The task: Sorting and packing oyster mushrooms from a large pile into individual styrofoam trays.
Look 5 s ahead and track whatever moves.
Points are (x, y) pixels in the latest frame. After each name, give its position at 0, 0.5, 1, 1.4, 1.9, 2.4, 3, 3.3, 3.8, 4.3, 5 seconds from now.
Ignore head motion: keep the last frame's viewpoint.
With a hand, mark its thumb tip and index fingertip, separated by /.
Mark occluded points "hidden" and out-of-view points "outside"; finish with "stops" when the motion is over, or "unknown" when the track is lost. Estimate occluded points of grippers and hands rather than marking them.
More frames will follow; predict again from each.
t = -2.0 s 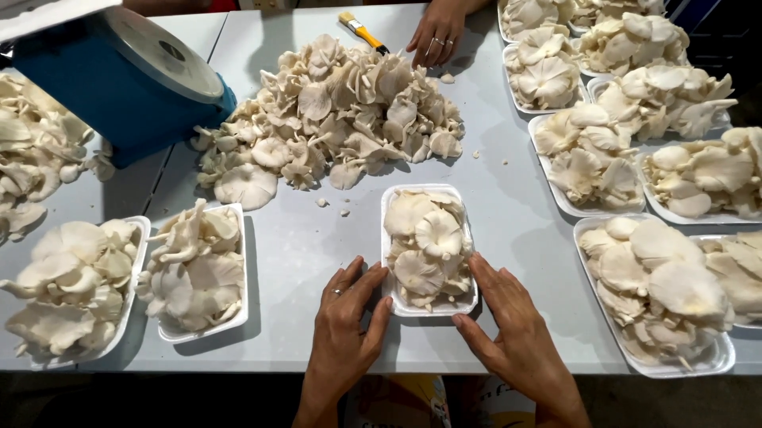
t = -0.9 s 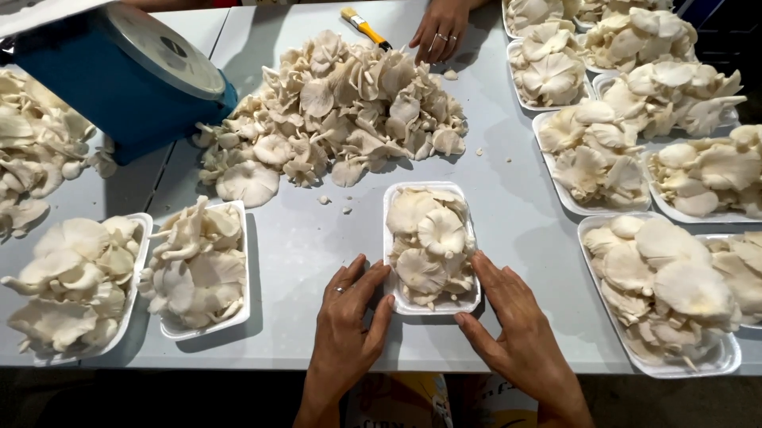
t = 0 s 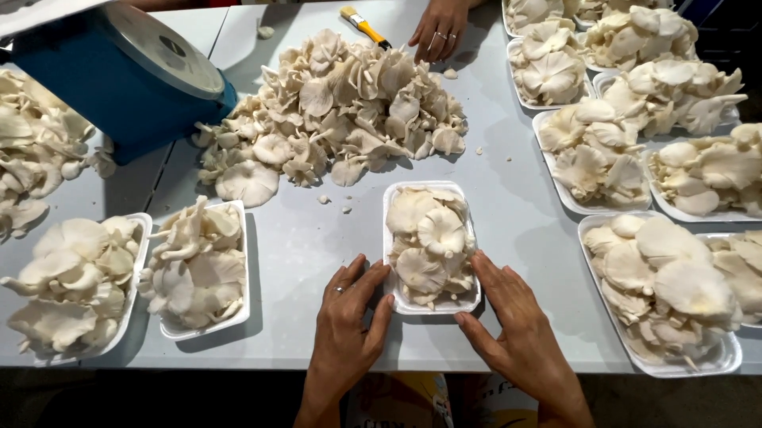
small cream oyster mushroom with stem: hidden hidden hidden hidden hidden hidden (396, 202) (397, 271) (407, 258) (423, 248) (416, 246)
left hand: (389, 299)/(386, 266) (388, 298)/(387, 266) (388, 298)/(387, 266) (388, 298)/(386, 267) (344, 215)/(340, 190) (336, 166)/(338, 139) (377, 199)/(396, 175) (387, 260)/(400, 248) (412, 238)/(406, 225) (403, 237)/(399, 222) (340, 158)/(342, 159)

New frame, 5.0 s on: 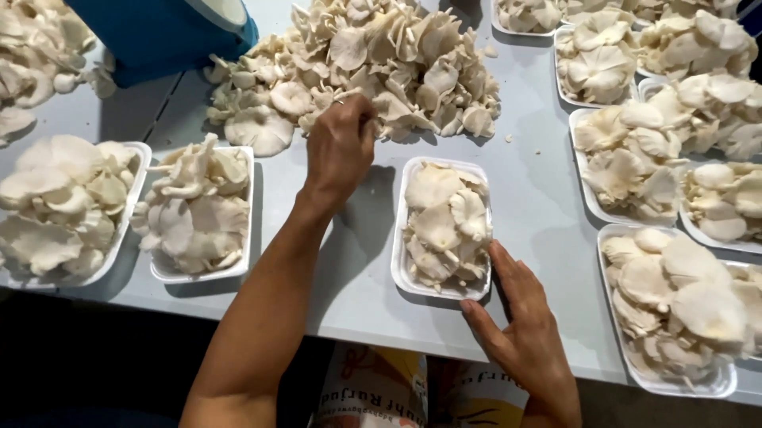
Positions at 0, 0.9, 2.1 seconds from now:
small pale oyster mushroom: hidden (437, 71) (468, 164)
left hand: (367, 119)/(369, 121) (442, 71)/(430, 78) (453, 151)/(484, 153)

